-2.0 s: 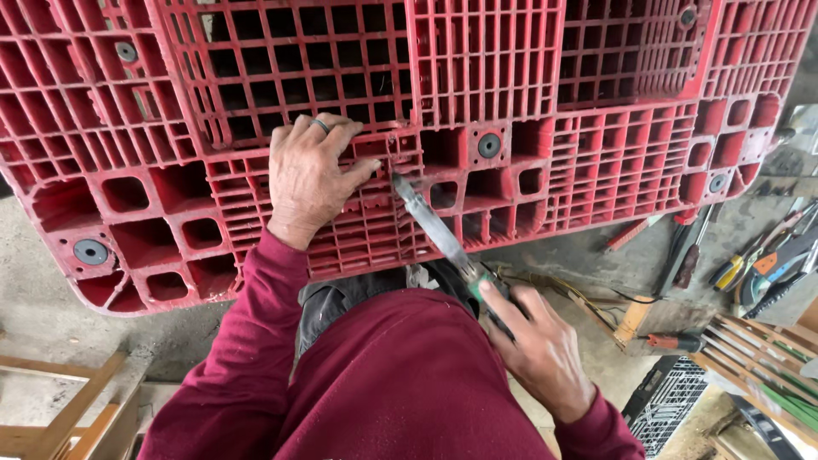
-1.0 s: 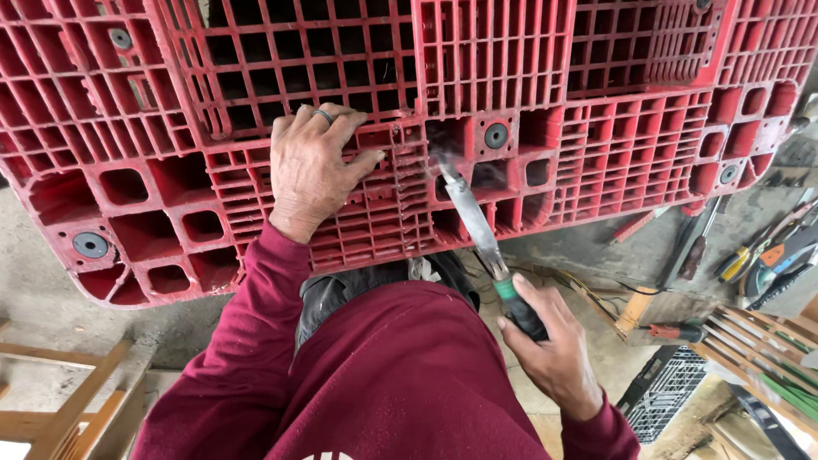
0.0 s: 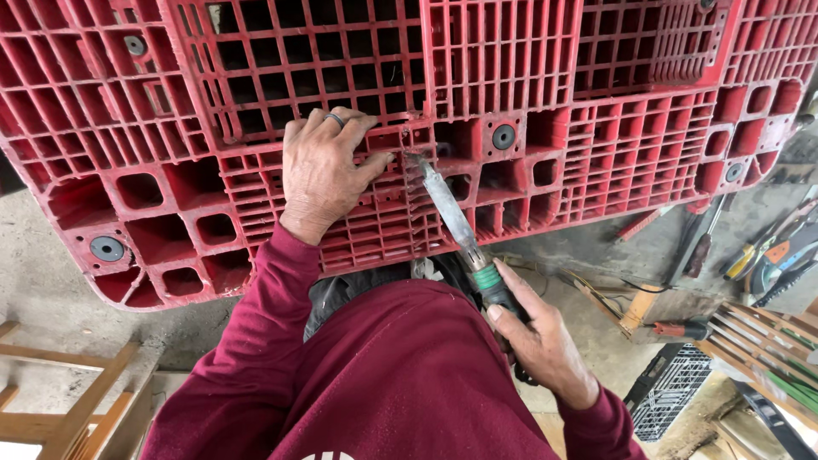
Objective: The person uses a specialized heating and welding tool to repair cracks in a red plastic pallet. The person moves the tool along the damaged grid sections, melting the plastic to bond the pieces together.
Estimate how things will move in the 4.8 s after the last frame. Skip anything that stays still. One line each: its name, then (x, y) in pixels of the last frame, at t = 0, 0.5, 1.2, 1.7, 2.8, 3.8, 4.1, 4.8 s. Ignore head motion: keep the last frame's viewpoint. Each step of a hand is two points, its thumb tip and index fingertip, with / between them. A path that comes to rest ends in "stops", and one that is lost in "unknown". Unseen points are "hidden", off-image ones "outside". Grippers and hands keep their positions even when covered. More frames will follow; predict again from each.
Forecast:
plastic welding iron with green and black handle: (476, 257) (472, 256) (448, 260) (472, 278) (477, 253) (465, 276) (464, 268) (444, 269)
left hand: (390, 156)/(369, 120) (388, 155)/(368, 120) (385, 150)/(363, 116) (386, 150)/(363, 118) (385, 150)/(360, 120) (385, 152)/(362, 116) (390, 186)/(364, 103) (384, 189)/(358, 103)
right hand: (495, 313)/(499, 263) (493, 312)/(492, 264) (451, 314)/(465, 269) (474, 329)/(491, 283) (505, 301)/(485, 266) (476, 330)/(493, 291) (473, 325)/(486, 298) (461, 329)/(454, 299)

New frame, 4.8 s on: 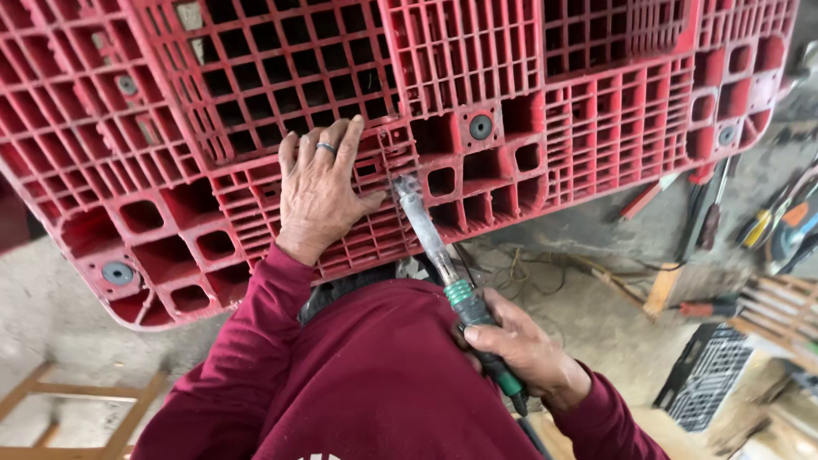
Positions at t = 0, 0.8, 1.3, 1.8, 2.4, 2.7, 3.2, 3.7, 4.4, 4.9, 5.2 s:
plastic welding iron with green and black handle: (449, 273) (443, 279) (444, 282) (444, 279) (444, 276) (444, 275) (450, 277) (489, 283) (474, 282) (456, 280) (456, 278)
right hand: (470, 331)/(460, 302) (455, 344)/(449, 324) (458, 352)/(451, 326) (460, 348)/(453, 322) (459, 345)/(450, 313) (460, 344)/(451, 312) (468, 344)/(460, 316) (498, 339)/(498, 318) (470, 324)/(487, 293) (467, 332)/(478, 279) (467, 330)/(479, 276)

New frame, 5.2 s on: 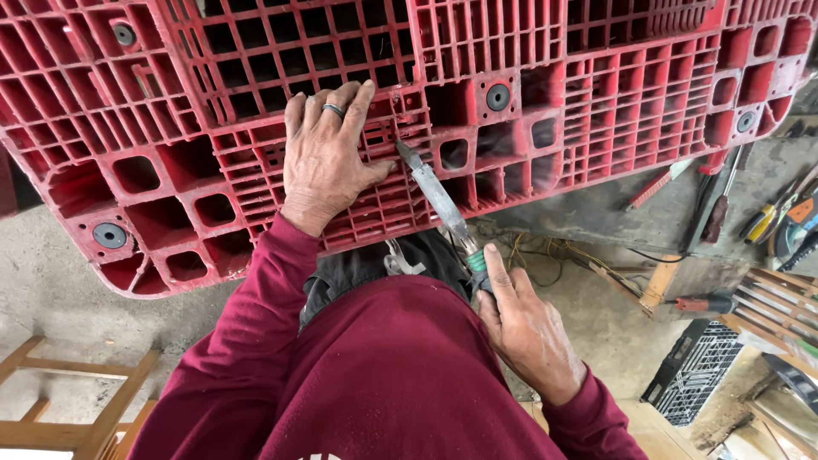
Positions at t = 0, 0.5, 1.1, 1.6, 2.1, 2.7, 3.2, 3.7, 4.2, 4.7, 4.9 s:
plastic welding iron with green and black handle: (469, 245) (470, 242) (497, 221) (507, 200) (498, 191) (499, 237) (483, 234) (476, 236) (493, 263) (461, 254) (455, 252)
right hand: (480, 298)/(493, 243) (481, 296)/(493, 241) (527, 278)/(526, 224) (569, 247)/(538, 200) (566, 232)/(525, 200) (524, 290)/(524, 243) (508, 284)/(510, 237) (501, 284)/(507, 242) (508, 316)/(520, 266) (477, 312)/(489, 264) (466, 311)/(480, 263)

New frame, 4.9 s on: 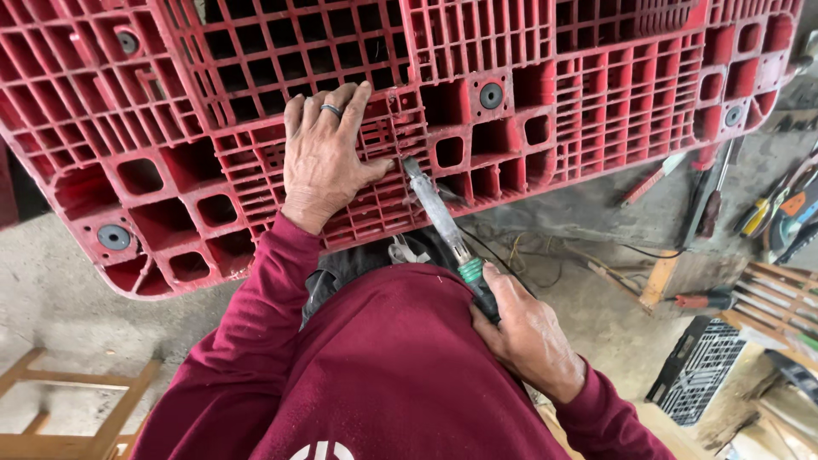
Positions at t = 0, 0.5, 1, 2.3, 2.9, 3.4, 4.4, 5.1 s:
plastic welding iron with green and black handle: (461, 253) (460, 245) (459, 231) (459, 228) (462, 229) (475, 219) (481, 210) (473, 260)
right hand: (473, 311)/(486, 263) (478, 312)/(484, 259) (482, 300)/(486, 242) (481, 296)/(486, 244) (482, 294)/(489, 249) (513, 284)/(509, 234) (528, 267)/(514, 222) (472, 313)/(494, 277)

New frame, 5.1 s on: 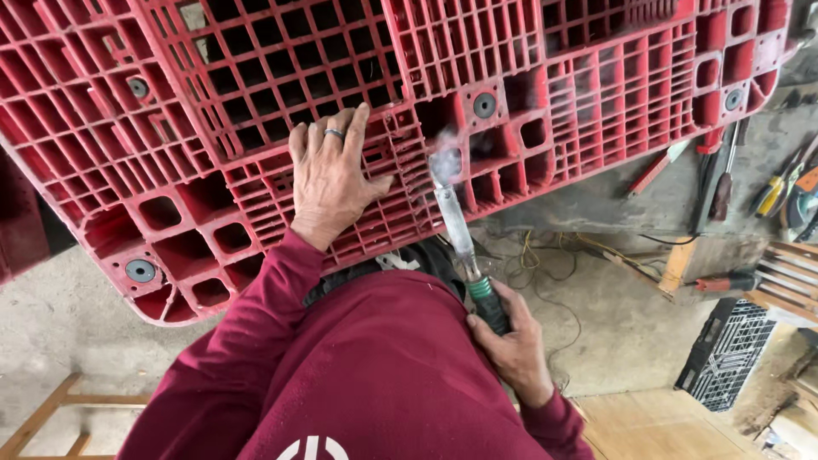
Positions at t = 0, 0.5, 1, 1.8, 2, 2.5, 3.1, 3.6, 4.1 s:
plastic welding iron with green and black handle: (472, 268) (466, 278) (468, 268) (473, 254) (481, 249) (495, 234) (499, 234) (501, 237) (489, 251)
left hand: (388, 181)/(358, 106) (390, 182)/(361, 104) (393, 184)/(364, 104) (394, 184)/(365, 104) (396, 185)/(365, 104) (401, 182)/(369, 104) (396, 182)/(370, 105) (402, 178)/(371, 99) (390, 145)/(364, 98)
right hand: (473, 322)/(494, 285) (489, 324)/(475, 316) (498, 305)/(468, 304) (488, 303)/(495, 256) (506, 295)/(504, 248) (529, 280)/(519, 229) (531, 280)/(522, 227) (526, 286)/(525, 241) (515, 290)/(501, 269)

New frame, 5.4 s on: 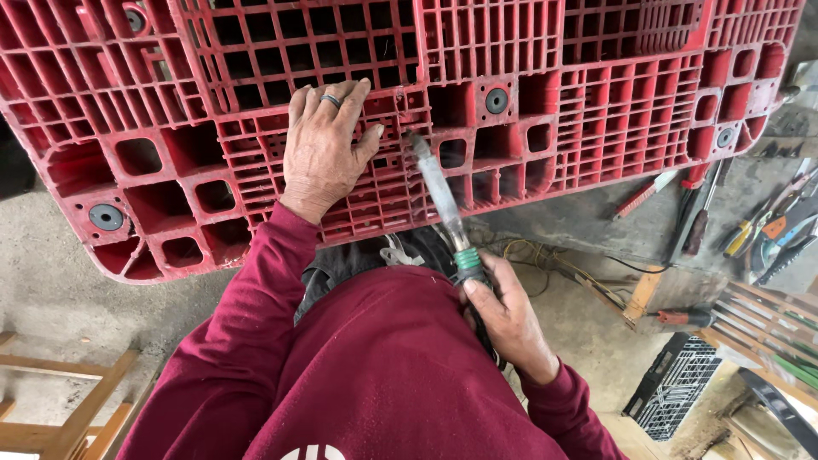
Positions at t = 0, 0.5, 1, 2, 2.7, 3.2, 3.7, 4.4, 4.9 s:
plastic welding iron with green and black handle: (460, 241) (459, 250) (452, 257) (445, 255) (459, 242) (476, 254) (470, 236) (467, 226) (468, 224)
left hand: (380, 127)/(362, 80) (383, 136)/(365, 81) (387, 154)/(370, 76) (384, 145)/(367, 72) (382, 146)/(365, 71) (382, 146)/(365, 69) (383, 142)/(364, 67) (383, 138)/(360, 62) (384, 136)/(359, 60)
right hand: (472, 285)/(471, 257) (479, 290)/(467, 268) (471, 298)/(459, 279) (456, 296)/(450, 276) (468, 296)/(471, 254) (492, 307)/(500, 258) (484, 289)/(500, 248) (482, 283)/(498, 239) (483, 278)/(498, 234)

